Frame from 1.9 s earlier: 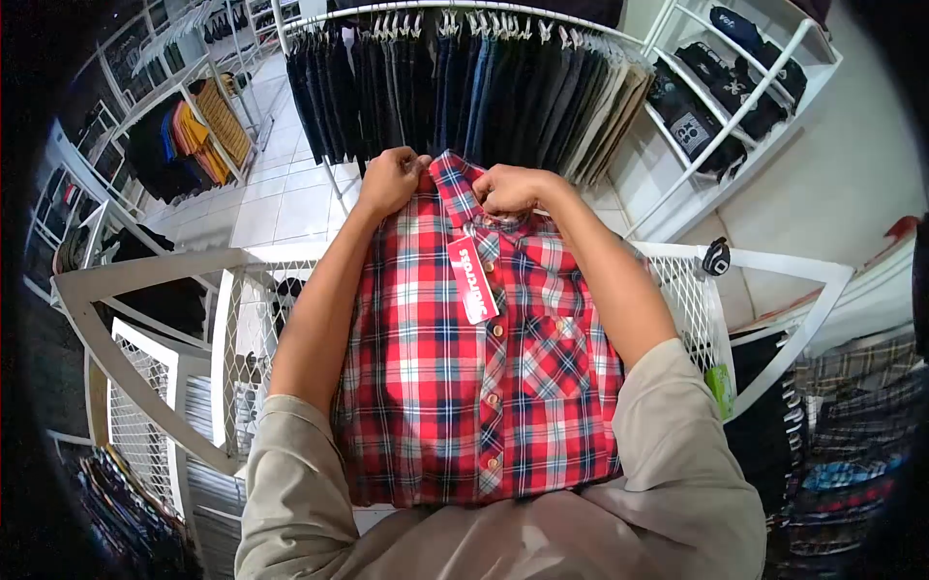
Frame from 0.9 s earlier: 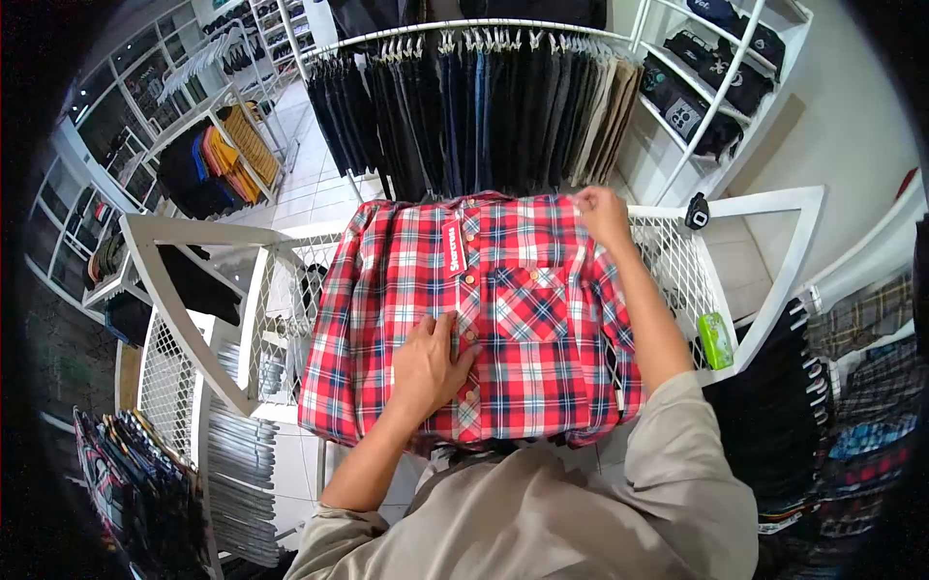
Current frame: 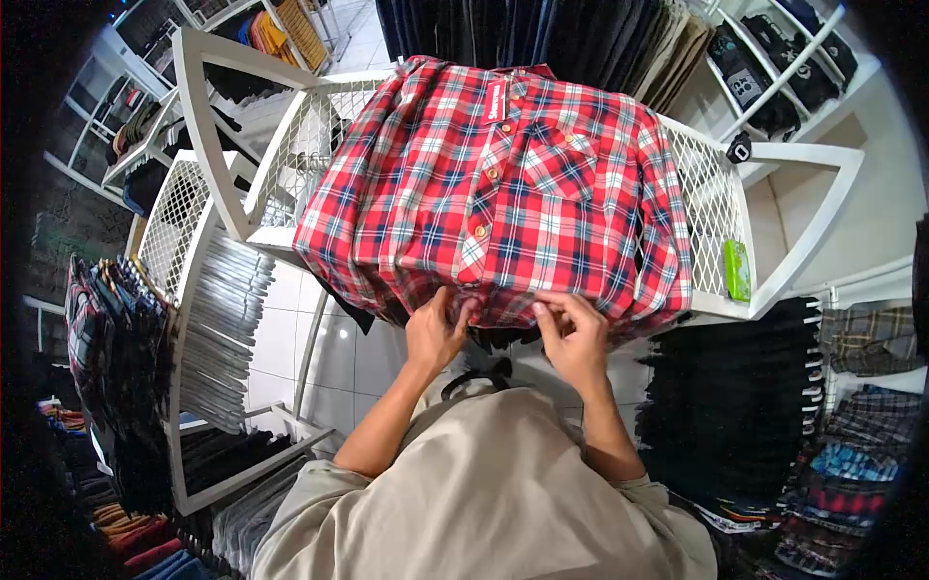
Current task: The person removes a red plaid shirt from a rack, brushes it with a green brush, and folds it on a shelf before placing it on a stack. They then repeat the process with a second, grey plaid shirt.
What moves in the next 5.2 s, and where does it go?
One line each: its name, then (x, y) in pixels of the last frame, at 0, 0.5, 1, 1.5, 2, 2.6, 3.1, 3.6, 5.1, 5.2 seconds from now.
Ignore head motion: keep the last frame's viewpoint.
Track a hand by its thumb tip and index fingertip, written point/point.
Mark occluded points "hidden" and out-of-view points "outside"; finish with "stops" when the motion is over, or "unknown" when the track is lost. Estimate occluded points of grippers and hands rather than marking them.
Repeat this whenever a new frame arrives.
red plaid shirt: (486, 210) (492, 218) (495, 229) (487, 238) (480, 255) (499, 225) (505, 184) (504, 184) (470, 179) (470, 179)
white clothes hanger: hidden hidden hidden hidden hidden hidden hidden (438, 236) (448, 281) (404, 293)
left hand: (478, 303)/(452, 301) (471, 304)/(460, 322) (476, 383)/(467, 336) (353, 332)/(363, 331) (375, 335)/(361, 309) (324, 189)/(357, 149) (443, 237)/(448, 219) (448, 244)/(421, 220) (450, 302)/(440, 287) (402, 315)/(393, 297)
right hand: (540, 305)/(541, 292) (489, 372)/(511, 337) (522, 375)/(513, 354) (508, 386)/(511, 365) (592, 358)/(598, 339) (637, 243)/(645, 221) (445, 238)/(439, 222) (473, 235)/(484, 239) (476, 346)/(478, 313) (469, 319)/(467, 294)

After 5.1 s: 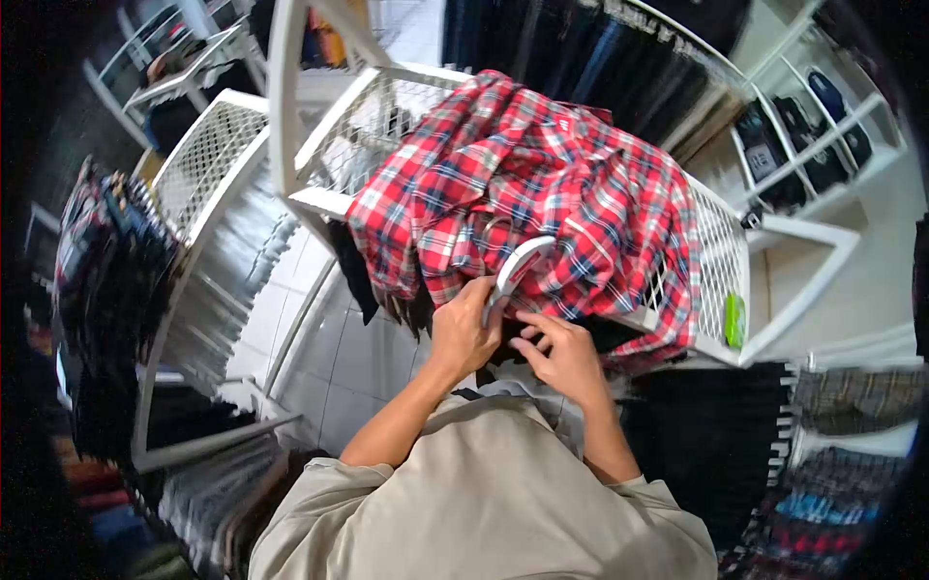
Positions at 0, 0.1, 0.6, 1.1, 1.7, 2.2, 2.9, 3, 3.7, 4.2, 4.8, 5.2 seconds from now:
red plaid shirt: (530, 210) (530, 210) (530, 210) (530, 210) (530, 210) (530, 210) (530, 210) (530, 210) (530, 210) (544, 227) (538, 208) (549, 165)
white clothes hanger: (505, 281) (460, 284) (268, 384) (189, 413) (174, 391) (171, 394) hidden hidden hidden hidden hidden hidden
left hand: (503, 301)/(496, 285) (452, 304)/(449, 285) (255, 405)/(246, 392) (218, 433)/(222, 422) (174, 417)/(187, 402) (173, 423)/(185, 404) (205, 435)/(215, 423) (211, 435)/(221, 423) (370, 280)/(388, 260) (540, 81)/(526, 74) (510, 49)/(496, 49) outside
right hand: (517, 346)/(524, 317) (525, 318)/(528, 295) (364, 382)/(356, 370) (223, 414)/(234, 420) (178, 394)/(186, 388) (175, 398)/(183, 393) (218, 423)/(218, 406) (223, 420)/(223, 401) (462, 287)/(468, 260) (661, 155)/(664, 157) (662, 126)/(663, 133) (718, 108)/(725, 113)

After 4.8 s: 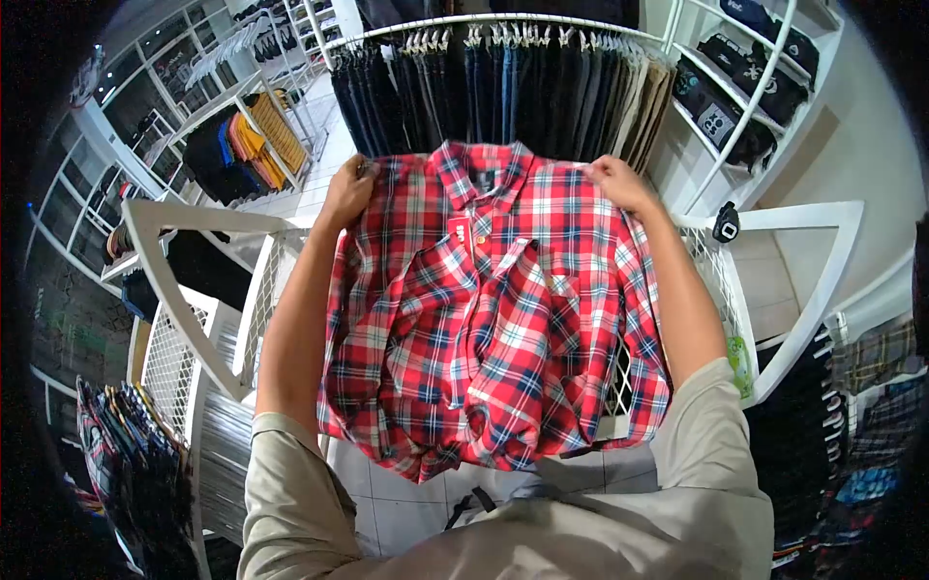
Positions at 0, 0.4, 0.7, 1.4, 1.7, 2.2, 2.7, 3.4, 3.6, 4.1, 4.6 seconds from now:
red plaid shirt: (486, 312) (444, 315) (341, 449) (300, 505) (330, 492) (317, 517) (286, 526) (316, 507) (297, 479) (361, 484) (441, 482)
left hand: (378, 165)/(369, 168) (197, 209)/(203, 203) (77, 419)/(79, 397) (105, 489)/(100, 470) (161, 477)/(148, 466) (170, 499)/(159, 460) outside/(170, 544) (179, 558)/(190, 526) (131, 528)/(132, 474) (92, 461)/(103, 423) (142, 384)/(162, 354)
right hand: (582, 168)/(588, 172) (621, 153)/(638, 144) (662, 335)/(714, 209) outside/(368, 567) outside outside (267, 551)/(253, 536) (276, 578)/(263, 541) (347, 560)/(339, 541) (566, 516)/(574, 496) (748, 471)/(757, 449)

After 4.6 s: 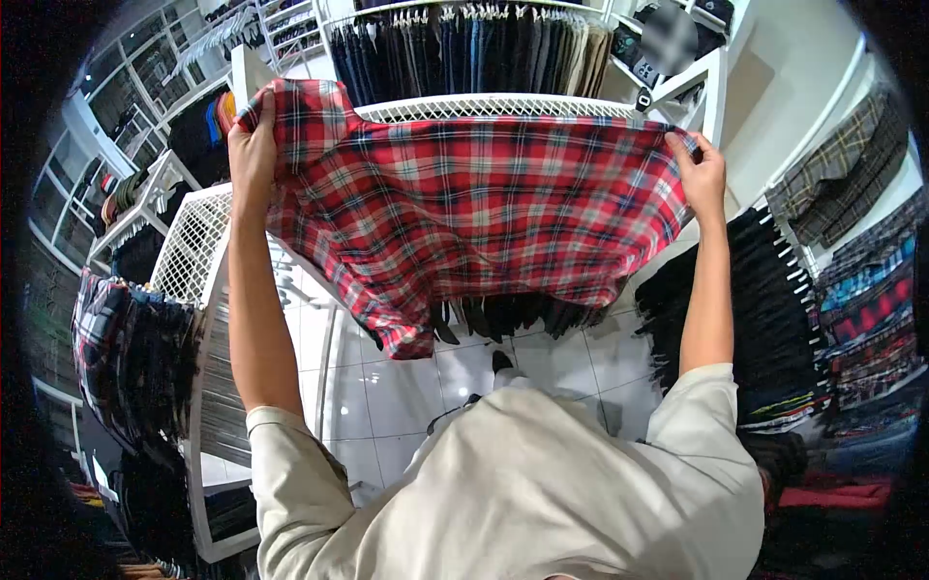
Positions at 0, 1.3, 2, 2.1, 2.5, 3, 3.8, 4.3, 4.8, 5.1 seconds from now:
red plaid shirt: (472, 210) (483, 119) (479, 147) (476, 168) (466, 187) (435, 183) (444, 171) (466, 186) (468, 178) (478, 165)
left hand: (269, 97)/(280, 100) (365, 4)/(353, 7) (352, 46)/(353, 54) (346, 81)/(346, 90) (363, 139)/(358, 145) (360, 144)/(359, 154) (360, 146)/(357, 144) (354, 155)/(363, 152) (355, 151)/(355, 152) (367, 98)/(360, 108)
right hand: (671, 138)/(675, 139) (594, 29)/(603, 37) (617, 87)/(620, 87) (624, 111)/(625, 104) (441, 94)/(449, 92) (368, 74)/(375, 69) (436, 77)/(443, 61) (476, 99)/(472, 89) (522, 52)/(514, 60) (611, 52)/(618, 64)

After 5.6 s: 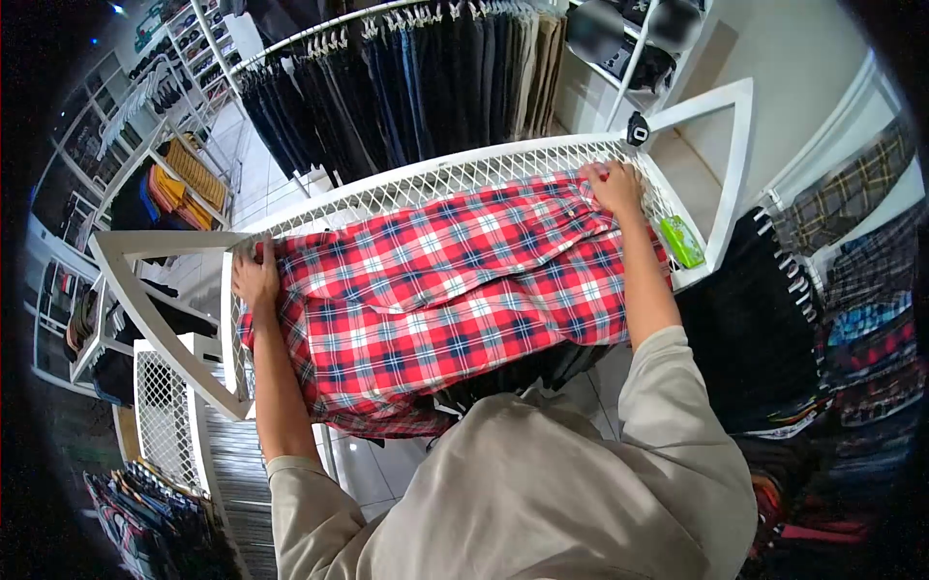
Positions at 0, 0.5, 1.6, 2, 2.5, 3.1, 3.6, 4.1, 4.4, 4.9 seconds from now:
red plaid shirt: (457, 290) (436, 288) (445, 286) (444, 288) (437, 287) (437, 287) (437, 287) (418, 306) (434, 291) (437, 260)
left hand: (263, 239)/(241, 243) (224, 236)/(220, 242) (289, 227)/(282, 233) (294, 213)/(286, 221) (351, 234)/(327, 210) (333, 293)/(311, 265) (334, 424)/(328, 416) (364, 480)/(368, 474) (300, 474)/(298, 457) (215, 410)/(228, 382)
right hand: (591, 171)/(609, 168) (631, 148)/(642, 145) (557, 158)/(582, 159) (579, 149)/(588, 157) (502, 178)/(525, 151) (466, 229)/(480, 205) (401, 410)/(383, 374) (426, 390)/(397, 375) (514, 352)/(488, 338) (676, 281)/(671, 269)

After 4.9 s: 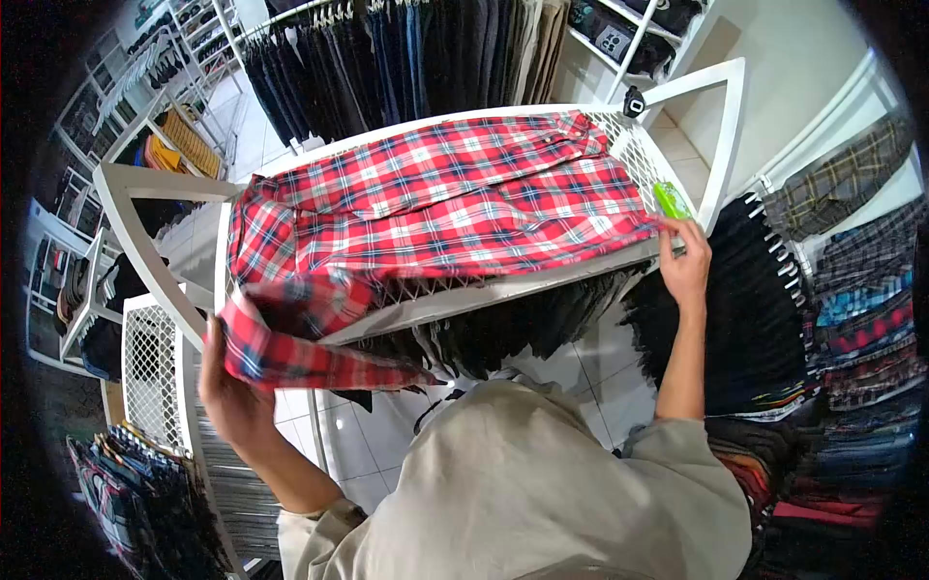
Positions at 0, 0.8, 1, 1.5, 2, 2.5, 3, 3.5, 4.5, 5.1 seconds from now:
red plaid shirt: (436, 210) (441, 193) (431, 194) (433, 191) (423, 201) (423, 201) (405, 198) (400, 187) (431, 186) (430, 182)
left hand: (204, 334)/(221, 303) (497, 180)/(482, 168) (538, 164)/(519, 153) (538, 152)/(522, 143) (519, 149)/(513, 135) (314, 307)/(301, 314) (358, 326)/(356, 309) (269, 246)/(242, 234) (340, 238)/(330, 192) (424, 200)/(389, 163)
right hand: (669, 231)/(665, 220) (625, 193)/(630, 192) (620, 186)/(626, 191) (623, 169)/(630, 167) (571, 170)/(588, 146) (468, 254)/(468, 243) (397, 353)/(414, 271) (490, 124)/(482, 121) (606, 153)/(596, 142) (536, 189)/(560, 157)

